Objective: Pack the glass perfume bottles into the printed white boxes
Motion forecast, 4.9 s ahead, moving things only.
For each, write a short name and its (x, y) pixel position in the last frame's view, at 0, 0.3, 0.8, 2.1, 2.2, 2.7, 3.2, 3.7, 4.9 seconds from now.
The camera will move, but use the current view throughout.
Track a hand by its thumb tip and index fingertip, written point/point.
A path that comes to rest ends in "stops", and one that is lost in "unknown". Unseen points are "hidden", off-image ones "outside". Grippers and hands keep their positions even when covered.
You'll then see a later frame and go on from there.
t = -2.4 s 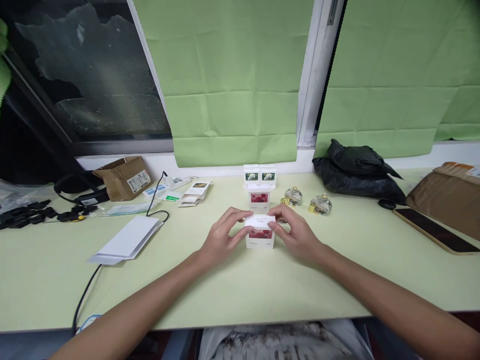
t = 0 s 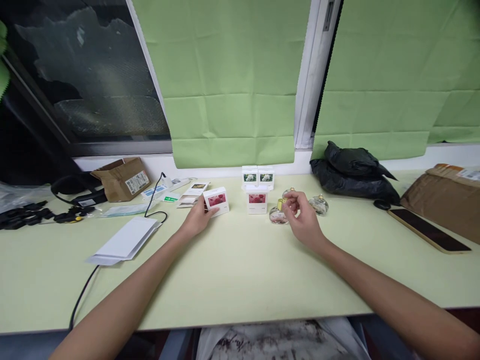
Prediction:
white box with red flower print: (257, 201) (257, 201) (257, 201) (254, 228) (257, 229) (261, 234) (261, 231) stops
glass perfume bottle with gold cap: (277, 214) (277, 214) (278, 212) (281, 200) (285, 198) (268, 216) (264, 219) (260, 221) (259, 218)
left hand: (218, 207)/(213, 200) (219, 205)/(201, 188) (248, 222)/(236, 196) (240, 226)/(250, 221) (239, 229)/(254, 226) (249, 236)/(255, 225) (242, 233)/(257, 231) (246, 234)/(254, 226) (247, 230)/(245, 222)
right hand: (284, 205)/(284, 198) (274, 214)/(285, 196) (271, 218)/(274, 203) (279, 202)/(286, 192) (286, 197)/(299, 187) (271, 222)/(280, 206) (272, 224)/(266, 210) (272, 226)/(265, 218) (280, 222)/(275, 220)

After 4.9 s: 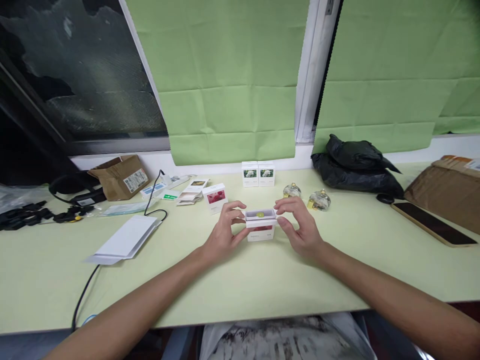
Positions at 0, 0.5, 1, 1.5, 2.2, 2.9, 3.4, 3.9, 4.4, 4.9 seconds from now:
left hand: (248, 227)/(245, 218) (250, 225)/(249, 210) (250, 225)/(241, 208) (248, 222)/(238, 210) (249, 223)/(250, 214) (245, 220)/(247, 221) (247, 226)/(244, 212) (255, 236)/(248, 220) (255, 239)/(244, 223) (253, 234)/(245, 215)
right hand: (282, 218)/(277, 216) (276, 220)/(267, 216) (270, 227)/(265, 216) (269, 224)/(266, 215) (273, 216)/(285, 201) (277, 218)/(268, 210) (273, 220)/(267, 217) (275, 221)/(269, 220) stops

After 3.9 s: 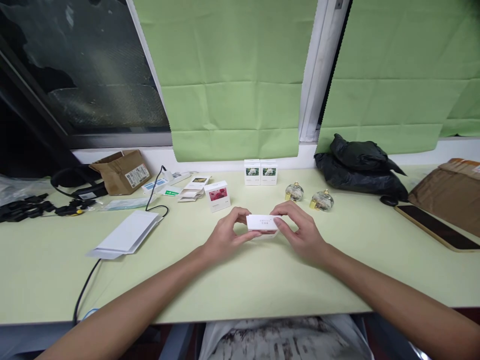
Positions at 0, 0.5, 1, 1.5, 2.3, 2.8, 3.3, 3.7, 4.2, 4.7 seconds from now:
white box with red flower print: (217, 196) (217, 196) (217, 196) (217, 196) (217, 196) (217, 196) (217, 196) (217, 196) (222, 195) (248, 204)
white box with red flower print: (263, 225) (263, 226) (263, 225) (262, 224) (263, 226) (264, 221) (262, 220) (267, 210) (276, 201) (272, 203)
left hand: (257, 234)/(250, 218) (257, 237)/(246, 221) (256, 232)/(248, 213) (252, 224)/(250, 213) (249, 210)/(249, 212) (257, 224)/(258, 208) (256, 223)/(258, 208) (234, 201)/(220, 181) (225, 199)/(220, 195) (247, 209)/(248, 201)
right hand: (278, 220)/(272, 219) (278, 220)/(272, 222) (277, 218)/(271, 221) (276, 219)/(269, 214) (270, 229)/(269, 219) (271, 219)/(266, 205) (266, 227)/(267, 218) (271, 216)/(270, 205) (280, 206)/(280, 197) (276, 207)/(274, 199)

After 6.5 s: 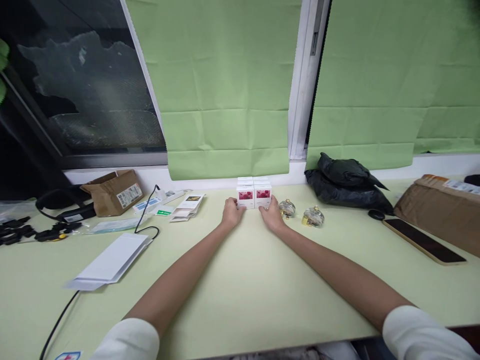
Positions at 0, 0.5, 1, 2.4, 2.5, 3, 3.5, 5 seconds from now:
white box with yellow flower print: (191, 202) (191, 202) (191, 202) (191, 202) (191, 202) (193, 201) (250, 211) (258, 235)
left hand: (243, 207)/(238, 202) (241, 235)/(244, 228) (239, 233)/(243, 227) (196, 209)/(185, 202) (197, 209)/(187, 204) (194, 203)/(190, 198) (244, 227)/(243, 210) (239, 251)/(255, 234)

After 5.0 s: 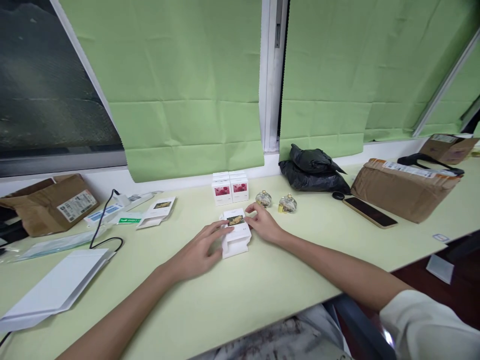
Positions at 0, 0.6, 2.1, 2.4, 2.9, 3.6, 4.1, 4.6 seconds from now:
white box with yellow flower print: (235, 229) (233, 229) (229, 229) (230, 229) (231, 228) (227, 227) stops
left hand: (218, 248)/(233, 229) (223, 252)/(230, 229) (223, 246)/(227, 233) (219, 244)/(227, 234) (219, 241)/(227, 234) (229, 258)/(230, 226) (223, 239)/(229, 226) (227, 247)/(229, 228)
right hand: (244, 218)/(245, 213) (244, 226)/(239, 224) (240, 238)/(232, 227) (243, 236)/(232, 227) (246, 235)/(230, 227) (241, 241)/(242, 234) (240, 238)/(235, 239) (239, 238)/(236, 243)

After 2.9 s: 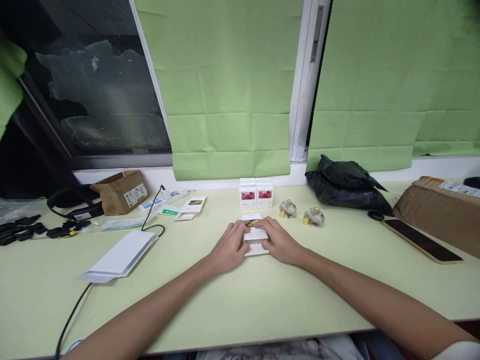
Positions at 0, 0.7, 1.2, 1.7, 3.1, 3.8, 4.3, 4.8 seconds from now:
left hand: (243, 242)/(250, 236) (251, 260)/(254, 229) (246, 240)/(253, 229) (249, 248)/(252, 231) (246, 241)/(252, 231) (246, 238)/(252, 231) (242, 232)/(239, 218) (245, 237)/(239, 216)
right hand: (268, 240)/(254, 230) (264, 245)/(265, 239) (263, 242)/(257, 242) (262, 242)/(258, 246) (261, 239)/(255, 233) (260, 236)/(256, 234) (264, 230)/(261, 221) (262, 234)/(256, 224)

